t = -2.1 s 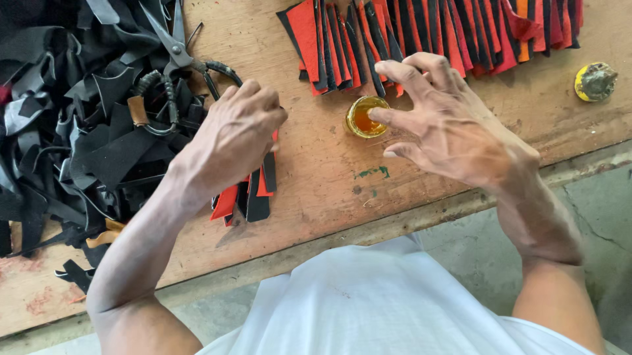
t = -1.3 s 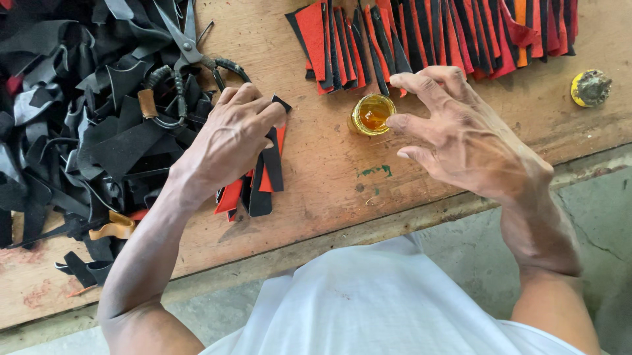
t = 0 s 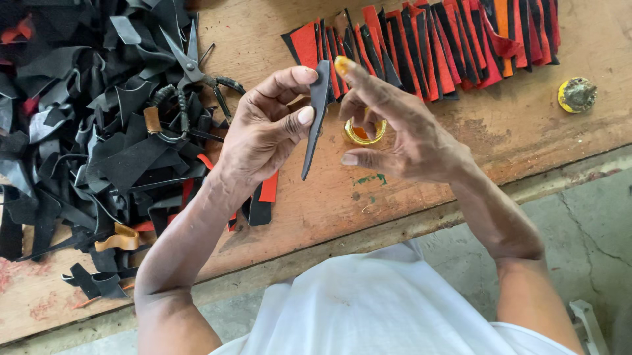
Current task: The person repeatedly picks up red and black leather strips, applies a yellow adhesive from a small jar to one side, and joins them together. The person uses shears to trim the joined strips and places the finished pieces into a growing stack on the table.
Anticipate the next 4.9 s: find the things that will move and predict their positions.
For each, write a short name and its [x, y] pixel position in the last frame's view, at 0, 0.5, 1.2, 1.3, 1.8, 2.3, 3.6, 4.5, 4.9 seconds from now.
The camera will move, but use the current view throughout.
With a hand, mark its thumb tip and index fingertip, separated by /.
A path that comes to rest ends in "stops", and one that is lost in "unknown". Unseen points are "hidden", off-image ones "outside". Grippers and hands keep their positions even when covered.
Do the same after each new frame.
short black leather strip: [317, 116] [317, 78] [308, 56] [318, 73] [307, 45] [305, 48] [310, 59] stops
narrow red leather strip: [270, 185] [270, 185] [270, 185] [270, 185] [270, 185] [270, 185] [266, 183] [321, 149] [306, 107]
left hand: [306, 115]/[311, 80] [304, 94]/[301, 38] [296, 81]/[290, 16] [307, 94]/[305, 30] [294, 79]/[279, 4] [295, 66]/[300, 60] [271, 156]/[285, 129] [305, 124]/[306, 98] [296, 105]/[295, 46]
right hand: [343, 163]/[357, 72] [335, 168]/[330, 86] [336, 134]/[314, 111] [338, 110]/[326, 65] [336, 167]/[308, 152] [395, 146]/[394, 106] [378, 157]/[376, 129] [343, 175]/[332, 95] [339, 175]/[322, 130]

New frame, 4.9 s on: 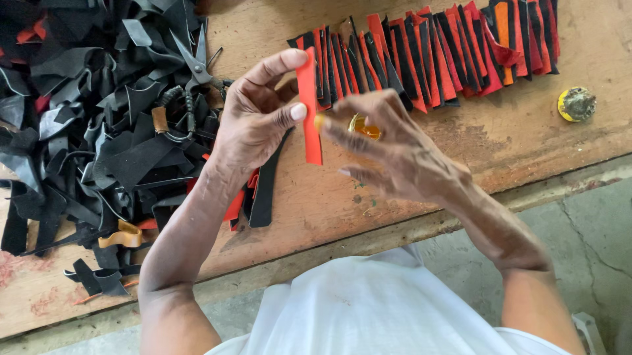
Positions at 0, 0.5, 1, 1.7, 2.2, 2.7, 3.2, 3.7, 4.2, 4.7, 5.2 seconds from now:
narrow red leather strip: [309, 106] [294, 78] [313, 101] [326, 89] [323, 67] [342, 100] [314, 76] [315, 80] [310, 73] stops
long black leather strip: [266, 179] [266, 179] [266, 179] [266, 179] [266, 179] [266, 179] [266, 179] [266, 179] [266, 179] [282, 177] [287, 147]
left hand: [301, 112]/[301, 56] [290, 97]/[280, 28] [305, 116]/[302, 58] [302, 104]/[308, 61] [301, 94]/[304, 40] [313, 119]/[314, 62] [298, 92]/[299, 90] [307, 99]/[310, 100] [279, 146]/[283, 133] [286, 146]/[283, 133] [274, 104]/[277, 100]
right hand: [341, 181]/[326, 136] [329, 167]/[315, 153] [350, 107]/[345, 61] [369, 151]/[376, 96] [334, 172]/[317, 125] [364, 77]/[350, 19] [400, 132]/[420, 78] [396, 153]/[405, 97] [378, 172]/[378, 140] [403, 174]/[391, 140] [430, 147]/[467, 88]

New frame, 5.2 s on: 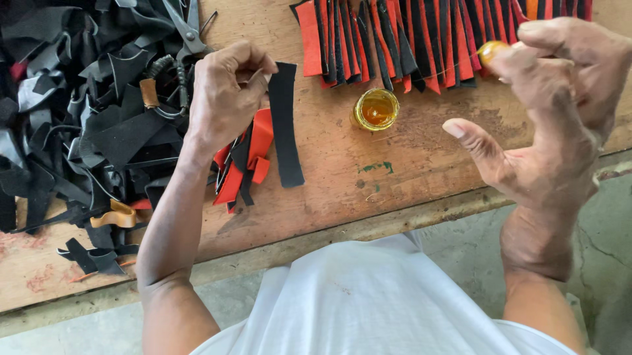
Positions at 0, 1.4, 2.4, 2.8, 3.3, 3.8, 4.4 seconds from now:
long black leather strip: [284, 125] [330, 123] [315, 53] [295, 43] [300, 59] [343, 98] [283, 49]
left hand: [266, 73]/[269, 69] [317, 103]/[328, 28] [306, 89]/[303, 12] [293, 71]/outside [298, 77]/outside [330, 115]/[332, 28] [270, 55]/outside
right hand: [441, 127]/[489, 58] [351, 134]/[375, 35] [333, 142]/[322, 79] [337, 185]/[324, 162] [338, 174]/[321, 163] [403, 20]/outside [486, 68]/[605, 5]

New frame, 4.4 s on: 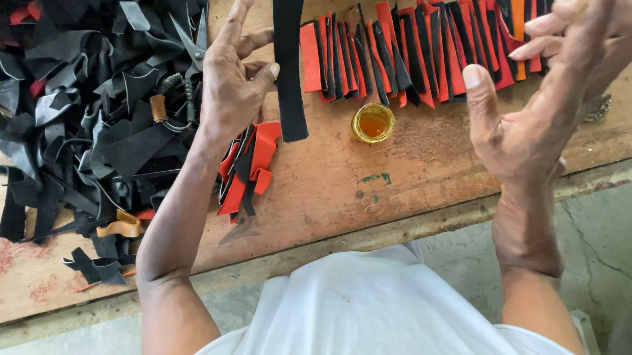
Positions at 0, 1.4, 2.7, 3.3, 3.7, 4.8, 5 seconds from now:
long black leather strip: [288, 61] [288, 126] stops
wide tapered red leather strip: [265, 150] [262, 125] [294, 102] [298, 100] [294, 103] [277, 120] [279, 123]
left hand: [274, 67]/outside [252, 103]/[256, 102] [299, 153]/[299, 74] [301, 147]/[289, 123] [297, 147]/[277, 126] [278, 152]/[276, 145] [279, 155]/[270, 149]
right hand: [477, 83]/[583, 28] [424, 107]/[479, 35] [377, 95]/[405, 18] [304, 50]/[306, 39] [295, 54]/[300, 46] [281, 63]/[279, 65] [278, 71]/[278, 72]

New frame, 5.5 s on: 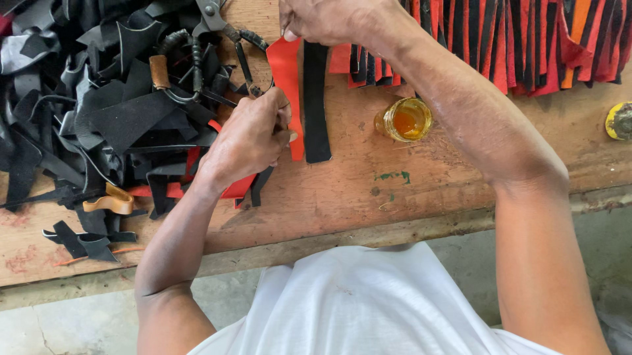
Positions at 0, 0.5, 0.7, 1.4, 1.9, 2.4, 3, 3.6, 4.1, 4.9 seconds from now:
wide tapered red leather strip: [288, 91] [291, 89] [291, 89] [268, 59] [218, 85] [202, 70] [198, 66] [187, 50] [198, 50] [211, 56]
large metal shears: [212, 19] [212, 19] [212, 19] [212, 19] [212, 19] [212, 19] [233, 20] [247, 37] [248, 71] [251, 73]
left hand: [287, 131]/[279, 124] [290, 134]/[288, 122] [290, 132]/[284, 120] [268, 112]/[234, 66] [201, 61]/[159, 53] [177, 50]/[181, 50] [191, 46]/[181, 19] [182, 41]/[155, 4] [185, 35]/outside [207, 45]/outside
right hand: [287, 28]/[290, 25] [287, 25]/[287, 24] [287, 27]/[287, 24] [276, 26]/[275, 11] [250, 31]/outside [235, 53]/outside [252, 80]/outside [301, 92]/outside [282, 130]/[281, 46] [284, 127]/[281, 50]

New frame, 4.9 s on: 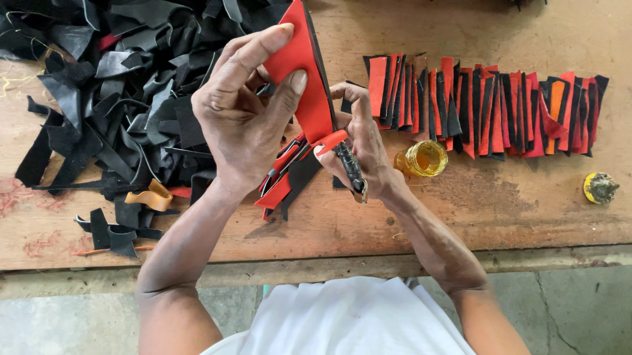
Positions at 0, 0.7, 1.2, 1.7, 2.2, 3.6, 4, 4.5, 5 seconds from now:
long black leather strip: [339, 182] [339, 182] [339, 182] [339, 182] [339, 182] [376, 101] [401, 87] [374, 81] [362, 94]
wide tapered red leather strip: [305, 84] [309, 89] [313, 92] [282, 82] [298, 108] [314, 102] [337, 83] [329, 81] [326, 101]
large metal shears: [327, 99] [333, 99] [335, 92] [315, 54] [305, 43] stops
left hand: [302, 77]/[286, 40] [307, 87]/[291, 50] [310, 93]/[302, 61] [277, 82]/[270, 66] [291, 92]/[289, 73] [315, 96]/[319, 73] [335, 86]/[355, 57] [335, 76]/[335, 30] [338, 79]/[334, 41]
right hand: [322, 149]/[333, 95] [313, 137]/[336, 83] [313, 130]/[339, 74] [296, 92]/[342, 42] [300, 72]/[298, 28] [359, 62]/[374, 40] [358, 69]/[404, 25] [335, 127]/[364, 65] [333, 146]/[340, 97]

